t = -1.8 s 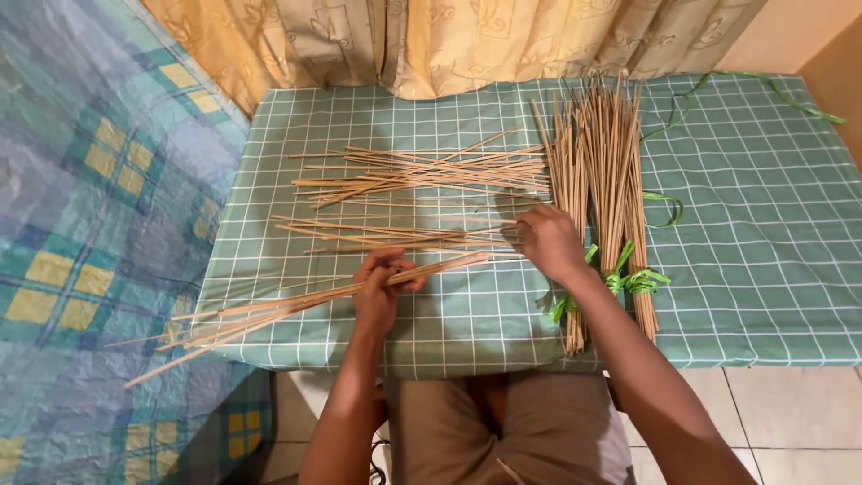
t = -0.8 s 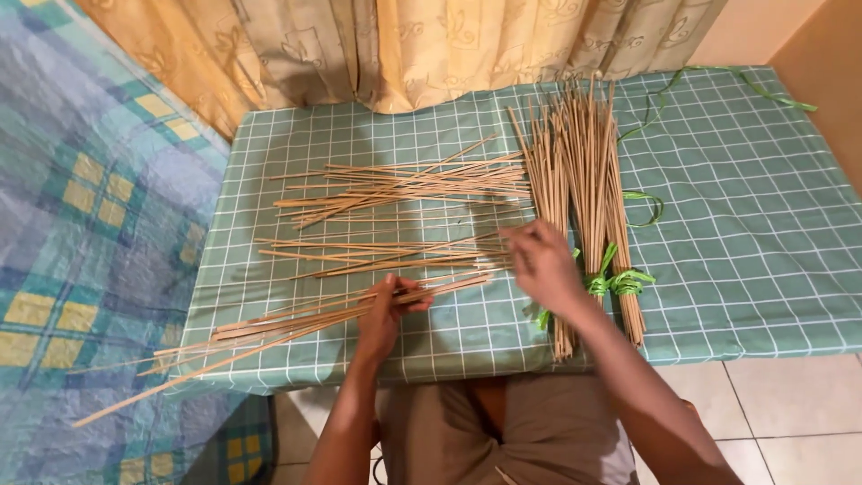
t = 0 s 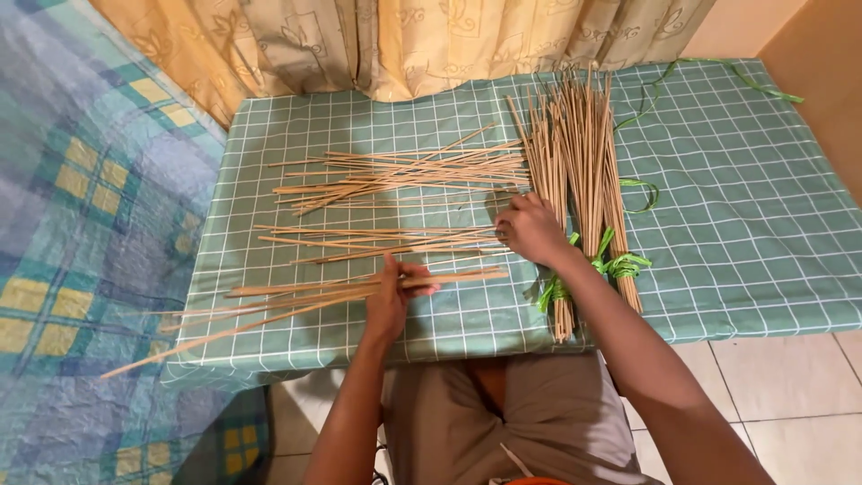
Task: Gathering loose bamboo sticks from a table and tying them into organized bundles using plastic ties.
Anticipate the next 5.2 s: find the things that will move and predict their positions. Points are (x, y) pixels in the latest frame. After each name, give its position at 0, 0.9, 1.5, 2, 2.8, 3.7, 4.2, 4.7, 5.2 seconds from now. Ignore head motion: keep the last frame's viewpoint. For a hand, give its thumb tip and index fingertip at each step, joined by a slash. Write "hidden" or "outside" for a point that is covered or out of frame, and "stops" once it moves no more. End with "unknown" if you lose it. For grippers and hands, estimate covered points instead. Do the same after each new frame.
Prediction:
left hand: (385, 255)/(424, 267) (388, 254)/(420, 264) (394, 253)/(423, 275) (392, 251)/(419, 273) (398, 251)/(426, 256) (401, 255)/(421, 268) (401, 255)/(424, 266) (397, 253)/(419, 259) (406, 254)/(423, 262)
right hand: (500, 228)/(499, 226) (526, 253)/(527, 236) (523, 264)/(513, 254) (510, 237)/(509, 231) (502, 215)/(499, 218) (508, 257)/(498, 252) (510, 275)/(496, 251) (526, 258)/(516, 243) (513, 250)/(512, 251)

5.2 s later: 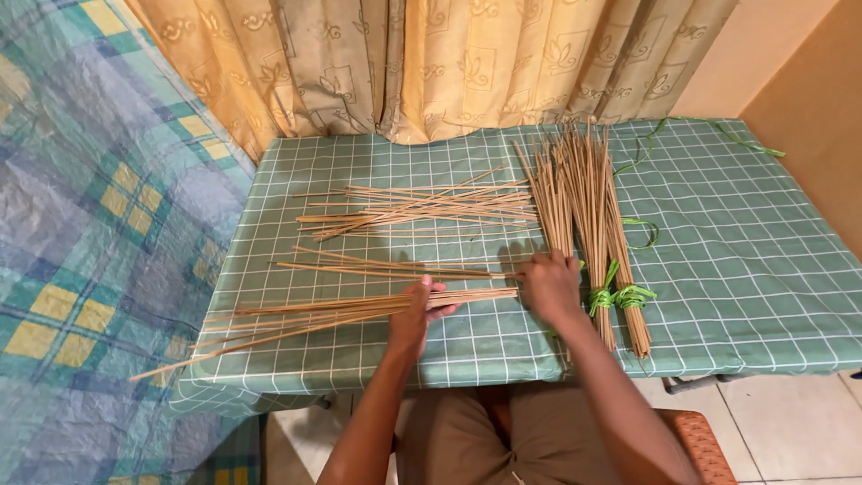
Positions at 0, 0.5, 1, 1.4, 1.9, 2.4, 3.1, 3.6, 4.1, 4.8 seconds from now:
untied bundle of bamboo sticks: (347, 310) (349, 309) (355, 312) (354, 303) (364, 301) (364, 303) (375, 315) (376, 314) (359, 309) (352, 310)
small bunch of bamboo sticks: (401, 269) (412, 248) (409, 277) hidden hidden hidden hidden hidden hidden hidden
left hand: (423, 278)/(438, 288) (425, 275)/(435, 269) (426, 280)/(435, 267) (416, 273)/(437, 283) (410, 274)/(425, 281) (412, 275)/(425, 280) (436, 288)/(451, 296) (445, 286)/(467, 297) (428, 281)/(443, 296) (429, 277)/(436, 266)
right hand: (522, 282)/(522, 283) (529, 256)/(520, 256) (528, 286)/(513, 284) (525, 294)/(511, 281) (553, 266)/(553, 248) (566, 258)/(559, 252) (550, 294)/(546, 279) (550, 293)/(545, 277) (529, 269)/(528, 265) (532, 272)/(521, 277)

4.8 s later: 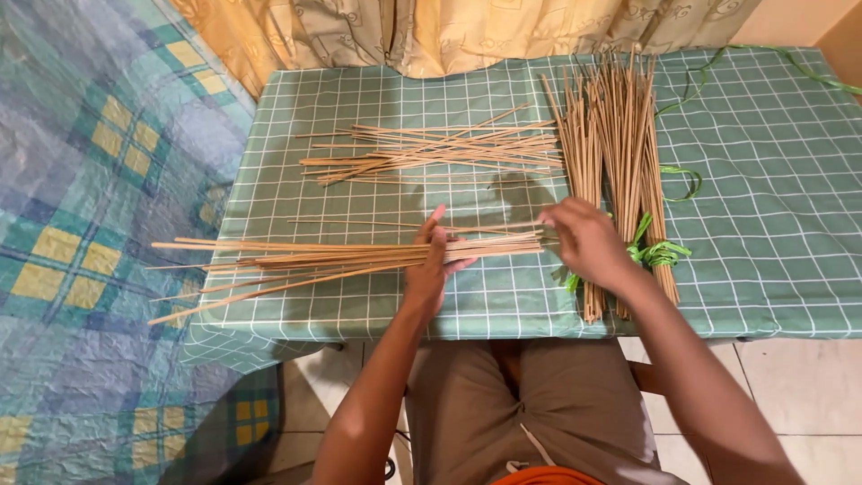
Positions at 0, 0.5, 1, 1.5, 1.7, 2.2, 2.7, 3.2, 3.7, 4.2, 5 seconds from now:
untied bundle of bamboo sticks: (357, 257) (363, 257) (344, 253) (356, 253) (353, 256) (375, 256) (382, 270) (404, 296) (386, 286) (351, 283) (373, 282)
long green plastic tie: (739, 46) (739, 46) (739, 46) (739, 46) (739, 46) (739, 46) (739, 46) (739, 46) (739, 46) (739, 46) (819, 1)
left hand: (439, 225)/(448, 213) (432, 226)/(454, 238) (426, 224)/(446, 239) (443, 232)/(461, 228) (451, 234)/(462, 219) (462, 239)/(467, 242) (454, 237)/(462, 241) (475, 251)/(498, 249) (475, 260)/(475, 228) (462, 262)/(477, 254) (452, 254)/(465, 249)
right hand: (554, 221)/(541, 227) (557, 235)/(555, 222) (562, 250)/(556, 232) (606, 228)/(599, 227) (594, 241)/(588, 241) (575, 244)/(574, 235) (552, 246)/(542, 224) (624, 238)/(572, 254) (612, 224)/(577, 220) (671, 176)/(688, 158) outside

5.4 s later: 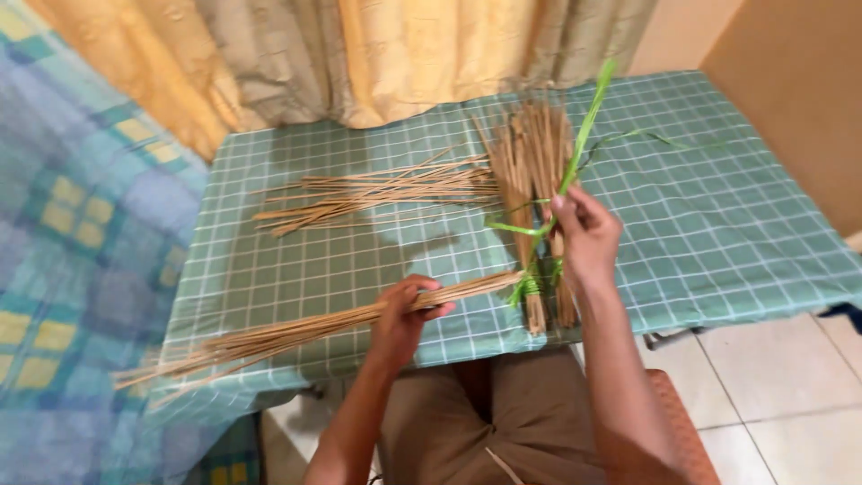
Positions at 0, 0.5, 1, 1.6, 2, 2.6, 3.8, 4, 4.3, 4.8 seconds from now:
untied bundle of bamboo sticks: (330, 325) (340, 305) (325, 299) (303, 301) (310, 297) (298, 303) (307, 301) (316, 299) (319, 303) (315, 306)
long green plastic tie: (576, 168) (542, 207) (587, 155) (589, 123) stops
handful of bamboo sticks: (384, 190) (384, 190) (384, 190) (384, 190) (379, 189) (369, 181) hidden hidden hidden hidden
left hand: (410, 285)/(430, 281) (424, 258)/(438, 240) (397, 270)/(409, 258) (396, 269)/(407, 263) (402, 267)/(414, 262) (396, 268)/(408, 261) (397, 263)/(415, 269) (376, 259)/(396, 264) (390, 263)/(404, 267) (386, 263)/(403, 267)
right hand: (555, 199)/(561, 191) (461, 285)/(458, 274) (584, 214)/(586, 208) (455, 197)/(446, 172) (450, 199)/(451, 192) (442, 182)/(428, 176) (470, 264)/(471, 261) (522, 244)/(525, 225) (498, 269)/(495, 239) (485, 276)/(487, 233)

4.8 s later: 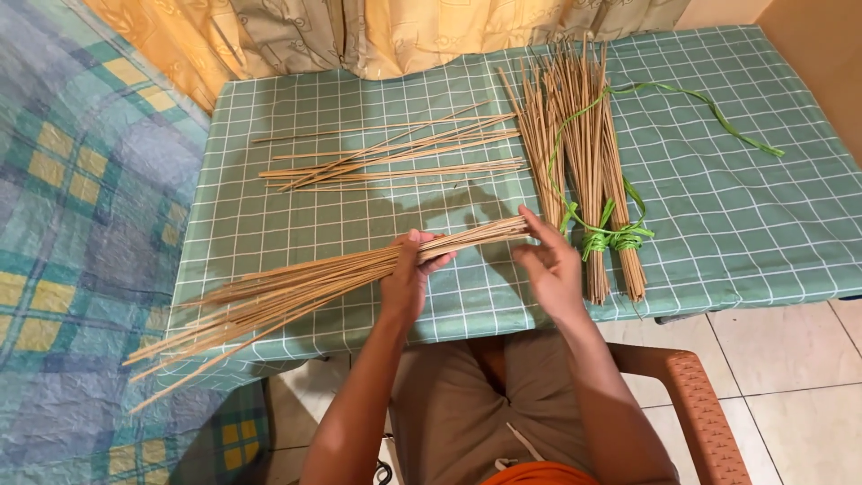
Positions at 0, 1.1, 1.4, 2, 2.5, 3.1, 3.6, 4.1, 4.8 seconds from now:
untied bundle of bamboo sticks: (337, 276) (380, 289) (357, 286) (312, 288) (313, 287) (336, 278) (341, 279) (347, 284) (385, 284)
left hand: (413, 232)/(431, 238) (464, 264)/(487, 249) (439, 256)/(460, 246) (420, 248)/(440, 243) (416, 245)/(435, 240) (441, 248)/(447, 217) (421, 237)/(447, 242) (414, 236)/(441, 242) (448, 248)/(468, 231)
right hand: (521, 252)/(528, 205) (579, 249)/(562, 230) (553, 231)/(543, 219) (502, 182)/(489, 153) (500, 177)/(500, 175) (538, 226)/(530, 228) (565, 227)/(562, 204) (527, 251)/(537, 208) (577, 235)/(546, 234)

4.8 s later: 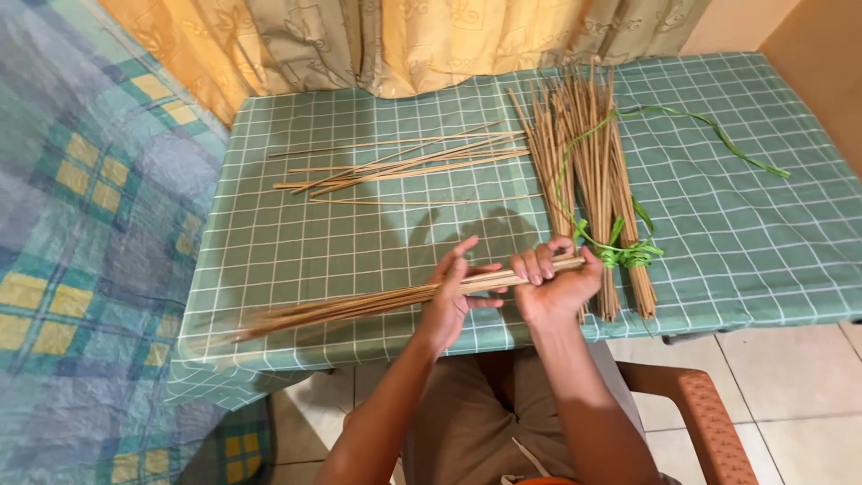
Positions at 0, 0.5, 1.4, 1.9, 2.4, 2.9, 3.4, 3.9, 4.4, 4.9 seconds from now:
untied bundle of bamboo sticks: (397, 296) (370, 293) (353, 291) (355, 289) (359, 286) (365, 289) (389, 310) (404, 302) (393, 299) (396, 300)
single thin bamboo stick: (424, 202) (424, 202) (459, 185) hidden hidden hidden hidden hidden hidden hidden
left hand: (461, 261)/(480, 245) (448, 262)/(465, 250) (443, 261)/(447, 231) (450, 251)/(469, 250) (438, 255)/(454, 241) (435, 255)/(452, 242) (486, 277)/(504, 277) (480, 274)/(495, 258) (474, 277)/(482, 275) (451, 274)/(454, 269)
right hand: (588, 250)/(558, 248) (566, 201)/(549, 191) (534, 196)/(525, 196) (532, 254)/(527, 253) (566, 249)/(564, 229) (565, 260)/(568, 224) (571, 258)/(571, 248) (601, 262)/(574, 247) (588, 268)/(563, 249) (576, 248)/(547, 232)

